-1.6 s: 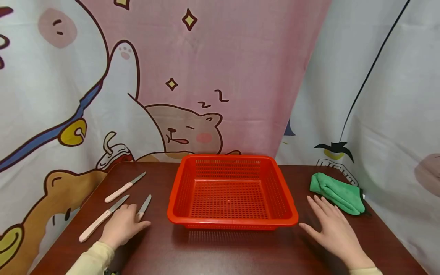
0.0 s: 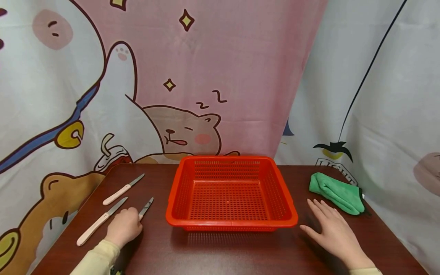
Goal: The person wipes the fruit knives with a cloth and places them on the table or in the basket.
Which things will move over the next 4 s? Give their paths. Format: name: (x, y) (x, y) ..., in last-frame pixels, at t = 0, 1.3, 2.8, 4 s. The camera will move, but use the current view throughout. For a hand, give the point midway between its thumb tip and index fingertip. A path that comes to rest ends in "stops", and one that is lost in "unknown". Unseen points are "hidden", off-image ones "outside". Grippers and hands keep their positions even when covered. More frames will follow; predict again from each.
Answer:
fruit knife with pale handle: (140, 216) (138, 201) (159, 187) (187, 182)
green cloth: (336, 193) (336, 193) (329, 187) (322, 193)
left hand: (141, 221) (142, 208) (167, 192) (195, 190)
right hand: (308, 215) (324, 193) (327, 186) (328, 194)

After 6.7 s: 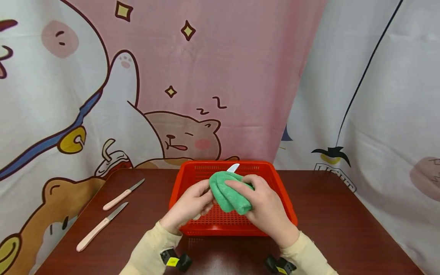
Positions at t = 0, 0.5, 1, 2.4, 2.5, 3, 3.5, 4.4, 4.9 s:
green cloth: (230, 192) (237, 186) (248, 178) (233, 197) (233, 197) (238, 193) (248, 185) (262, 183) (243, 195)
right hand: (241, 192) (248, 186) (260, 180) (244, 195) (243, 196) (249, 193) (260, 186) (272, 185) (256, 196)

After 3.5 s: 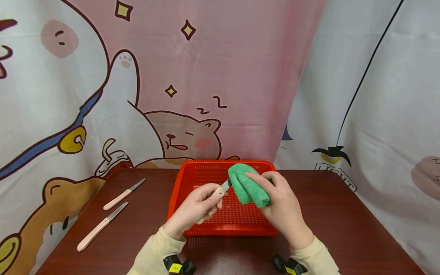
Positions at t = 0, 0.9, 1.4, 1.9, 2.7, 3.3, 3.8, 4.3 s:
green cloth: (248, 185) (263, 183) (244, 195) (236, 202) (241, 195) (252, 188) (261, 182) (268, 180)
right hand: (260, 186) (273, 185) (257, 195) (246, 201) (254, 196) (266, 190) (272, 184) (279, 181)

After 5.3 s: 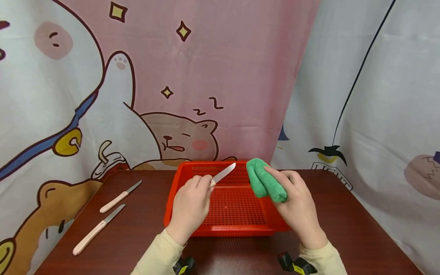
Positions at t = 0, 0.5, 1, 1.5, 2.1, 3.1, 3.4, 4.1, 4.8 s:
fruit knife with pale handle: (212, 183) (219, 184) (222, 184) stops
green cloth: (265, 180) (248, 191) (240, 196) (248, 189) (261, 183) (248, 194) (244, 195) (243, 195) (254, 187)
left hand: (217, 186) (219, 183) (223, 185) (225, 183) stops
right hand: (276, 182) (262, 193) (252, 198) (260, 191) (273, 185) (261, 195) (258, 197) (254, 197) (267, 190)

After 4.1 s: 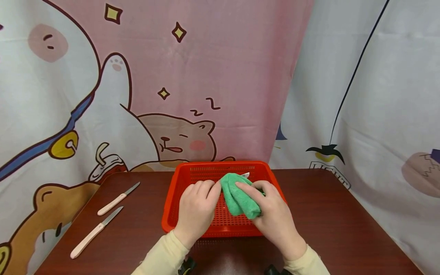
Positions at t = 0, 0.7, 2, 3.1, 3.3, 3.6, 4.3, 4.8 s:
fruit knife with pale handle: (221, 186) (219, 188) (215, 186) (218, 188) (217, 189) (216, 190) (213, 183) (215, 170)
green cloth: (241, 196) (251, 188) (237, 199) (240, 197) (243, 194) (248, 190) (276, 176) (284, 174)
left hand: (222, 186) (224, 185) (219, 186) (224, 188) (223, 188) (222, 187) (219, 182) (221, 173)
right hand: (252, 198) (264, 190) (248, 199) (251, 198) (255, 196) (262, 192) (286, 178) (292, 176)

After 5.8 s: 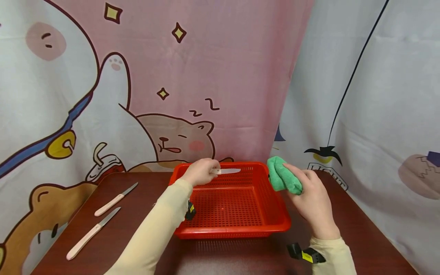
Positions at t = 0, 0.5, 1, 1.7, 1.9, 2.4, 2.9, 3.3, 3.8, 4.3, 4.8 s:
fruit knife with pale handle: (218, 172) (216, 180) (214, 188) (213, 191) stops
green cloth: (283, 176) (282, 176) (282, 177) (282, 177) (282, 177) (283, 177) (283, 176) (282, 178) (281, 183) (282, 186) (283, 187)
left hand: (224, 175) (221, 183) (220, 190) (218, 195) (218, 195) (222, 184) (219, 167) (198, 165) (159, 178) (130, 199) (110, 219)

